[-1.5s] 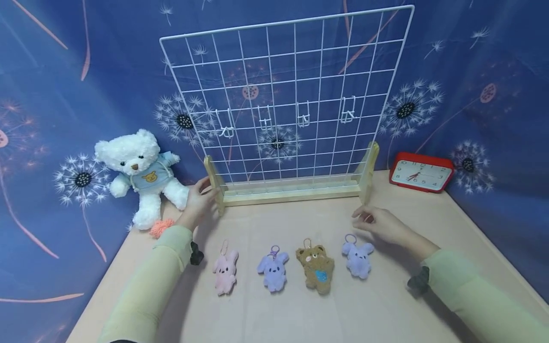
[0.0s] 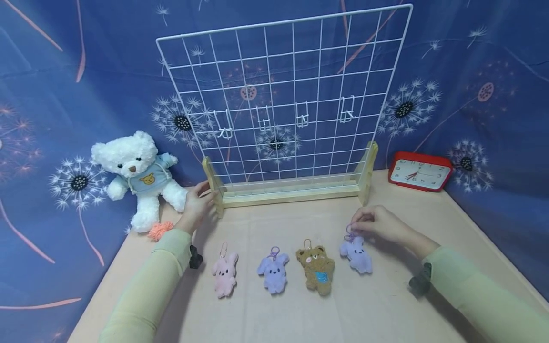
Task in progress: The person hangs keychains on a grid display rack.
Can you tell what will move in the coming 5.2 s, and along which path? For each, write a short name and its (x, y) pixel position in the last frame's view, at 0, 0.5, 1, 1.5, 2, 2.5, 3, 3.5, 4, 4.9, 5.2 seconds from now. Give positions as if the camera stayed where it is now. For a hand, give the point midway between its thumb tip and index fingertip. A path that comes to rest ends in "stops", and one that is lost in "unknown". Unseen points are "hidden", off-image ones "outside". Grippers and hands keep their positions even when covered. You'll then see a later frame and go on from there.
purple bunny plush keychain: (356, 253) (346, 224) (348, 203) (349, 184) (352, 170) (353, 158) (351, 151) (346, 148) (342, 143) stops
right hand: (359, 228) (358, 204) (359, 181) (364, 161) (366, 144) (369, 128) (367, 117) (364, 115) (359, 111) (364, 116) (363, 129)

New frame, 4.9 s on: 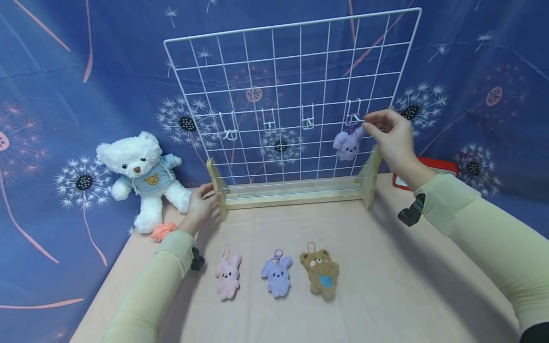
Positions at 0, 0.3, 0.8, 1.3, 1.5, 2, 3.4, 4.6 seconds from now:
right hand: (371, 119) (369, 131) (352, 168) (333, 203) (328, 212) (320, 231) (317, 244) (316, 238)

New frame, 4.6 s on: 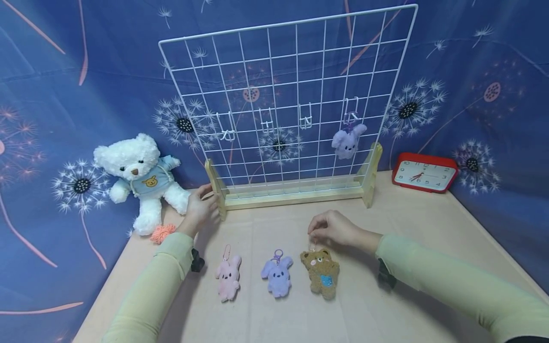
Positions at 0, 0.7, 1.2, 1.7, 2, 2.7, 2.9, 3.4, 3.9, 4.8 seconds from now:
brown bear plush keychain: (321, 272) (321, 249) (314, 224) (309, 206) (306, 193) (308, 167) (308, 164) (309, 156) (307, 153) (304, 153)
right hand: (315, 237) (315, 214) (313, 197) (309, 179) (308, 164) (313, 129) (315, 125) (315, 116) (314, 115) (320, 119)

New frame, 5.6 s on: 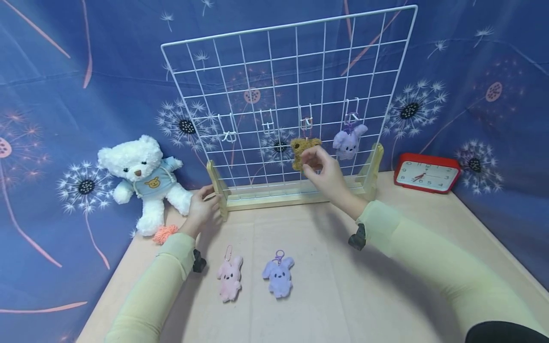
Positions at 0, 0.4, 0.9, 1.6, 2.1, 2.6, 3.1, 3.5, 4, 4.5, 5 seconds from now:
purple floppy-eared plush keychain: (279, 276) (279, 276) (279, 276) (279, 276) (279, 276) (278, 276) (278, 277) (278, 276) (278, 275) (277, 266) (275, 255)
right hand: (309, 161) (293, 189) (283, 225) (281, 254) (283, 256) (283, 256) (283, 257) (285, 256) (280, 248) (277, 239) (277, 229)

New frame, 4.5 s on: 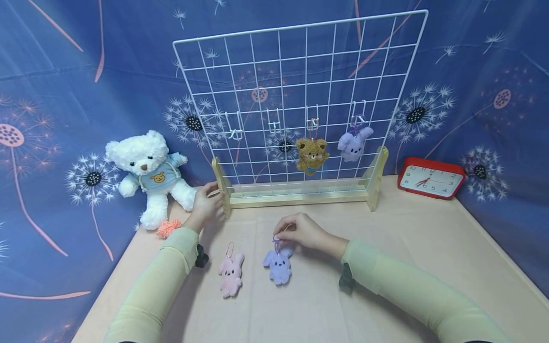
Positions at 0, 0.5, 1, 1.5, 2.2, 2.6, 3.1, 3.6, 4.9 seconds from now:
purple floppy-eared plush keychain: (279, 265) (278, 254) (277, 241) (277, 225) (274, 204) (276, 193) (280, 178) (278, 166) (274, 156)
right hand: (280, 238) (280, 228) (279, 216) (280, 202) (276, 180) (280, 166) (285, 148) (284, 135) (284, 124)

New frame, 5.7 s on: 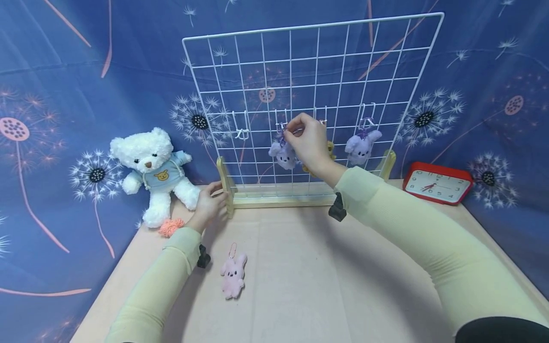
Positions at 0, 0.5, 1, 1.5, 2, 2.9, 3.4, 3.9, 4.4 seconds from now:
right hand: (291, 129) (280, 167) (254, 232) (244, 252) (240, 249) (239, 247) (241, 248) (237, 244) (232, 239)

